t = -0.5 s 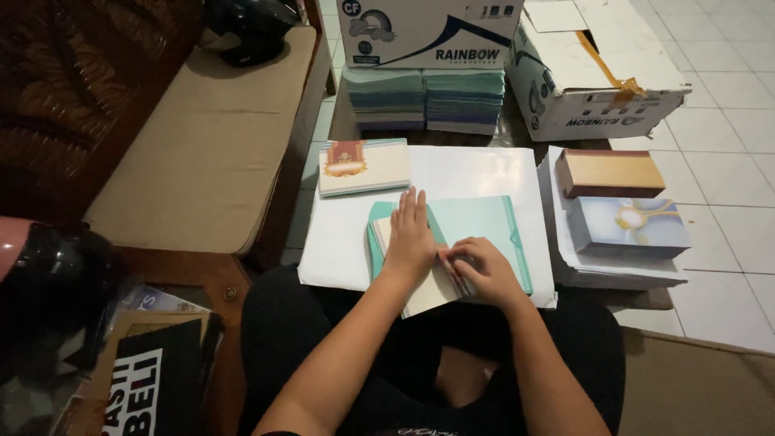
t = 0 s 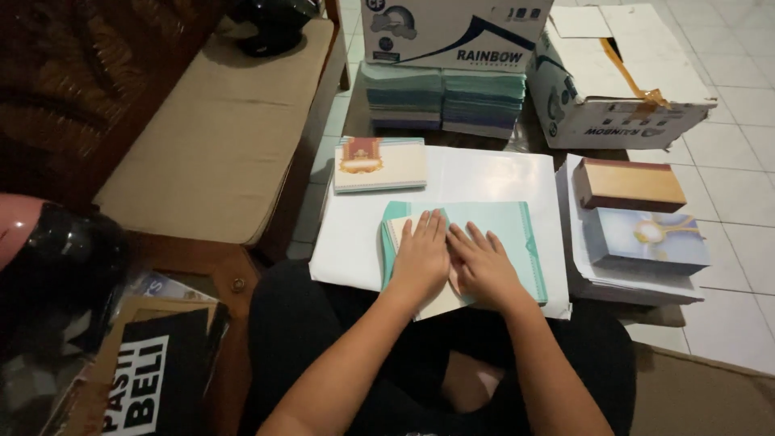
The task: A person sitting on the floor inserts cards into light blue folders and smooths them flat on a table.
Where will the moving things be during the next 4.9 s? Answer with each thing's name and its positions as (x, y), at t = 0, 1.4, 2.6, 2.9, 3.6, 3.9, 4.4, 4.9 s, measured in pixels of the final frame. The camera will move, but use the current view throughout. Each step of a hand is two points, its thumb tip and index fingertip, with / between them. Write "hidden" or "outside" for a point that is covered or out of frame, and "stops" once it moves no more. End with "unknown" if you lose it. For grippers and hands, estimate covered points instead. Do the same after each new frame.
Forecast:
left hand: (441, 248)/(443, 220) (440, 248)/(431, 220) (429, 245)/(432, 225) (447, 246)/(459, 233) (448, 247)/(451, 244) (441, 246)/(439, 225) (437, 246)/(434, 223) (436, 246)/(433, 219)
right hand: (464, 265)/(444, 233) (473, 287)/(454, 254) (468, 274)/(467, 245) (482, 266)/(480, 242) (451, 268)/(461, 230) (462, 275)/(450, 249) (454, 281)/(453, 251) (441, 241)/(439, 217)

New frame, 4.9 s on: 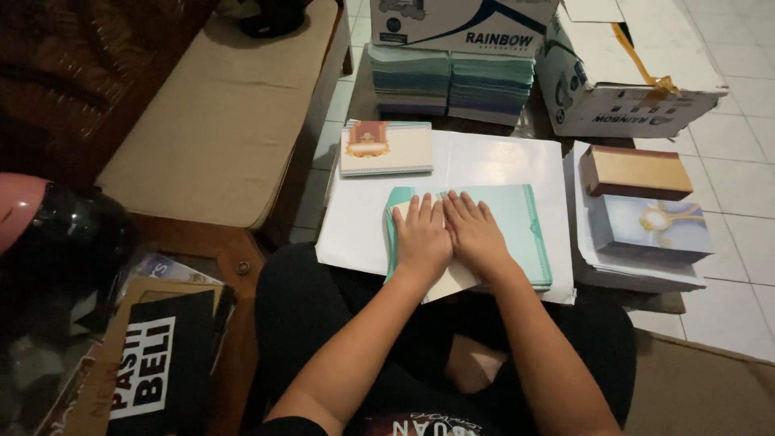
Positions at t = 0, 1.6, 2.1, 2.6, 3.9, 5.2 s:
cream and teal printed envelope: (434, 247) (435, 246) (434, 246) (431, 247) (409, 188) (387, 149)
left hand: (442, 230)/(439, 203) (460, 277)/(461, 243) unknown
right hand: (446, 224)/(445, 201) (466, 259)/(465, 232) (469, 255)/(466, 227) (466, 258)/(465, 227) (503, 247)/(480, 226) (506, 251)/(511, 226)

